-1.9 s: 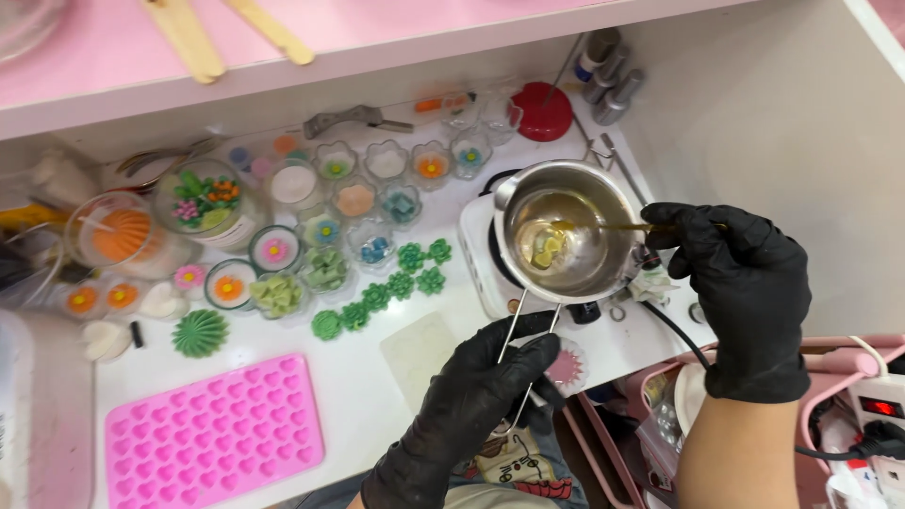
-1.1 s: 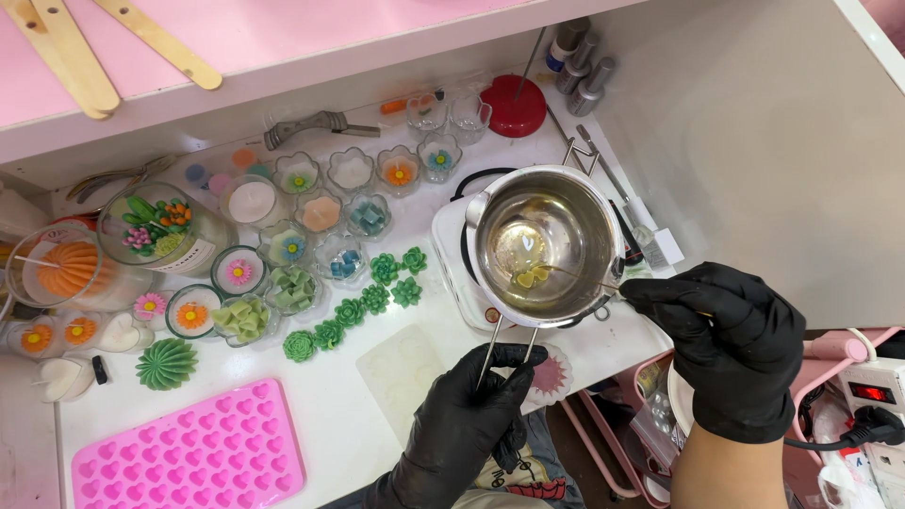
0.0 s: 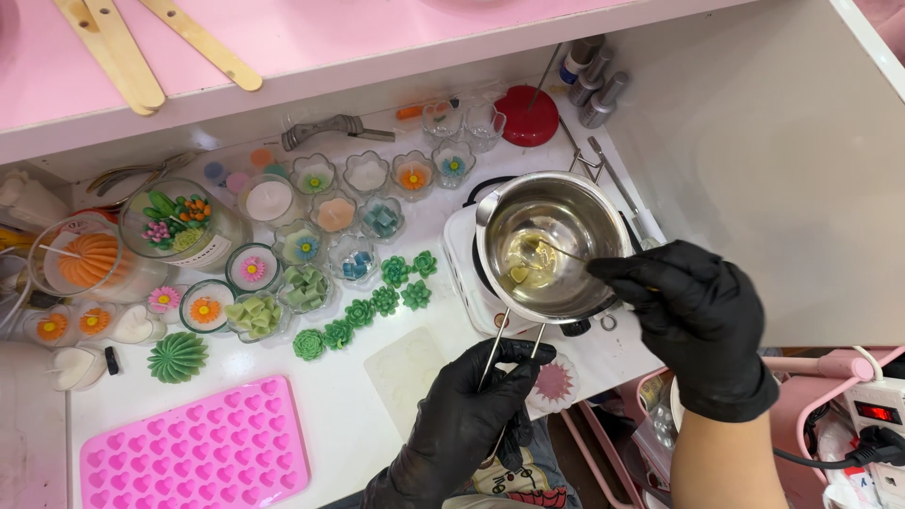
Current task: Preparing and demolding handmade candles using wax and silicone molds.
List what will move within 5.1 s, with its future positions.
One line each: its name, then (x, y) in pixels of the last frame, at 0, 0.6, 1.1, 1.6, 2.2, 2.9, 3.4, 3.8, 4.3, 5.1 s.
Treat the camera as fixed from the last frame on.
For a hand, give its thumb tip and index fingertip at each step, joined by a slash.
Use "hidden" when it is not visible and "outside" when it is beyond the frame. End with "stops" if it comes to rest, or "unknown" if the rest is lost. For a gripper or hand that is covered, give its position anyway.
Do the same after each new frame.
gold stirring spoon: (583, 260) (581, 252) (566, 278) (572, 261) (605, 251) (610, 262) (590, 254) (577, 255) stops
ribbed mold with pink wax: (553, 382) (553, 382) (553, 382) (553, 382) (553, 382) (553, 382) (553, 382) (553, 382) (540, 368) (515, 406)
left hand: (528, 373)/(546, 355) (338, 359)/(392, 337) (300, 383)/(339, 363) (293, 379)/(337, 362) (296, 377)/(337, 358) (299, 373)/(341, 356) (299, 372)/(341, 355) (493, 402)/(495, 369) (540, 399)/(524, 326) (514, 443)/(495, 367)
right hand: (627, 291)/(606, 260) (627, 272)/(613, 242) (605, 292)/(595, 270) (605, 274)/(599, 248) (645, 249)/(649, 245) (692, 241)/(680, 245) (625, 263)/(623, 256) (690, 280)/(728, 244) (559, 412)/(558, 351) (537, 436)/(538, 372)

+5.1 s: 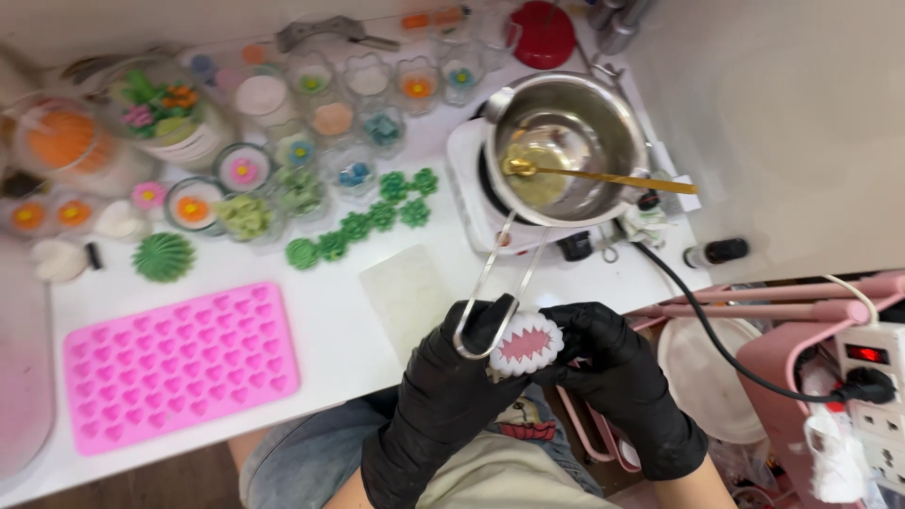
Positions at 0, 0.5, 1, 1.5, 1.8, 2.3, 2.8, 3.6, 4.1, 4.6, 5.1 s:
ribbed mold with pink wax: (525, 344) (361, 430) outside outside outside outside outside stops
white multi-cavity flower mold: hidden outside outside outside outside (353, 291) (442, 389) (578, 336) (579, 339) (524, 335) (526, 329)
small translucent silicone mold: (508, 333) (508, 333) (508, 333) (508, 333) (508, 333) (508, 333) (508, 333) hidden hidden (421, 375) (550, 418)
left hand: (522, 378)/(510, 300) (384, 457)/(327, 389) outside outside outside outside outside (441, 399)/(427, 352) (502, 361)/(498, 314) (451, 382)/(419, 329) (548, 440)/(563, 386)
right hand: (542, 379)/(547, 317) (423, 434)/(405, 373) outside/(83, 482) (76, 426)/(2, 394) (85, 371)/(72, 333) (405, 319)/(414, 286) (514, 462)/(514, 431) (606, 371)/(617, 353) (583, 405)/(595, 326) (505, 382)/(547, 327) (553, 435)/(581, 375)

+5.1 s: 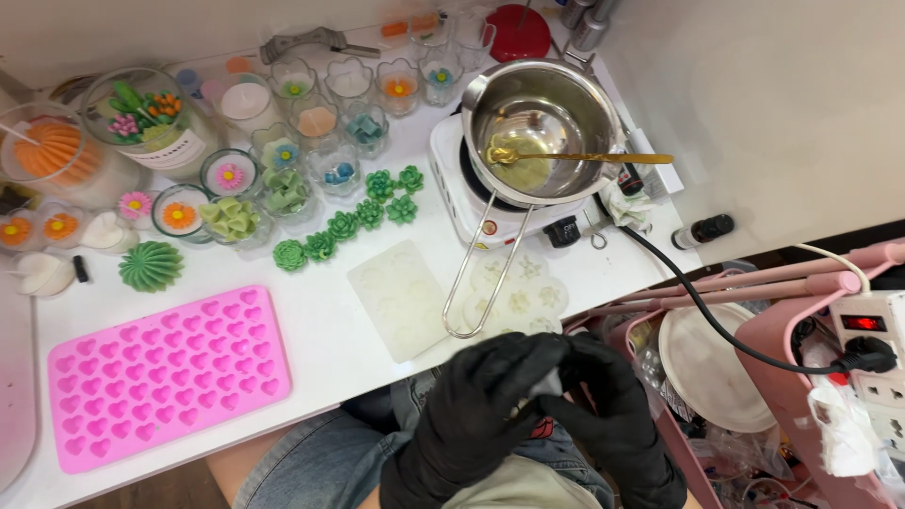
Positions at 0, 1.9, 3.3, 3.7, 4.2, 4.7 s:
small translucent silicone mold: (544, 385) hidden (593, 284) stops
blue square silicone mold: hidden outside (398, 435) (379, 452) (386, 434) (390, 419)
gray-green square wax bar: hidden outside (394, 436) (376, 454) (385, 437) (397, 428)
left hand: (544, 405)/(553, 346) outside (335, 453)/(331, 423) (327, 457)/(323, 425) (329, 445)/(333, 411) (315, 439)/(349, 411)

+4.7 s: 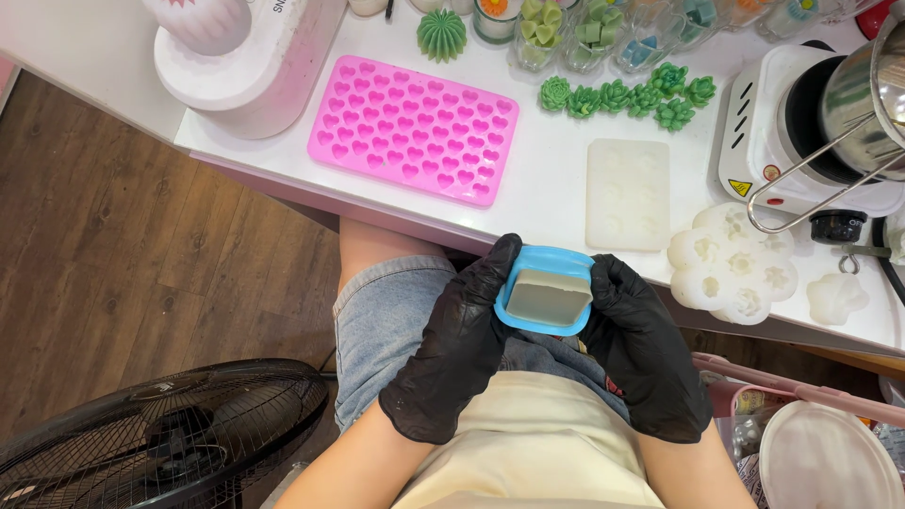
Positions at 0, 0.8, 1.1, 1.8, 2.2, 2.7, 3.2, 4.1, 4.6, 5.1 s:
blue square silicone mold: (546, 287) (555, 294) (559, 295) (566, 296) (541, 264) (495, 228) (436, 213) (427, 228) (497, 273) (499, 265)
gray-green square wax bar: (547, 298) (560, 317) (564, 322) (565, 363) (547, 324) (531, 305) (540, 253) (473, 106) (469, 120) (469, 120)
left hand: (497, 251)/(525, 255) (515, 267)/(549, 270) (519, 269)/(553, 271) (520, 277)/(547, 275) (501, 276)/(508, 269) (427, 230)/(482, 212) (369, 210)/(412, 192) (362, 214)/(393, 202) (474, 248)/(476, 226) (476, 251)/(470, 209)
right hand: (603, 276)/(591, 272) (594, 283)/(583, 278) (605, 286)/(591, 274) (606, 287)/(589, 277) (601, 309)/(565, 284) (549, 329)/(529, 310) (566, 285)/(541, 268) (502, 190)/(500, 139) (512, 268)/(508, 260) (512, 254)/(522, 242)

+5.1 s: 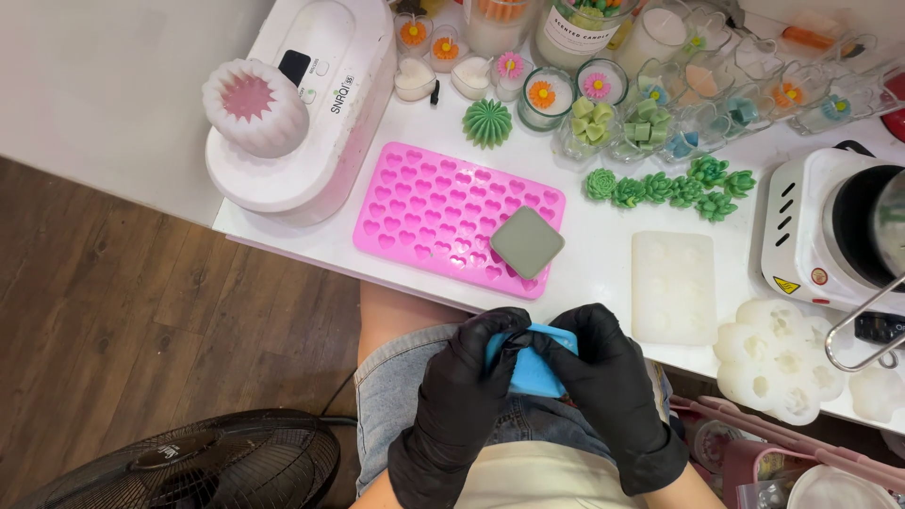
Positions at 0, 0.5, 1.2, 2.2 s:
blue square silicone mold: (533, 361) (555, 329) (399, 147) (309, 28)
left hand: (515, 355)/(512, 316) (535, 332)/(522, 277) (360, 136)/(362, 98) (522, 392)/(537, 359)
right hand: (545, 346)/(555, 334) (563, 313)/(578, 296) (563, 322)/(578, 269) (656, 365)/(619, 379)

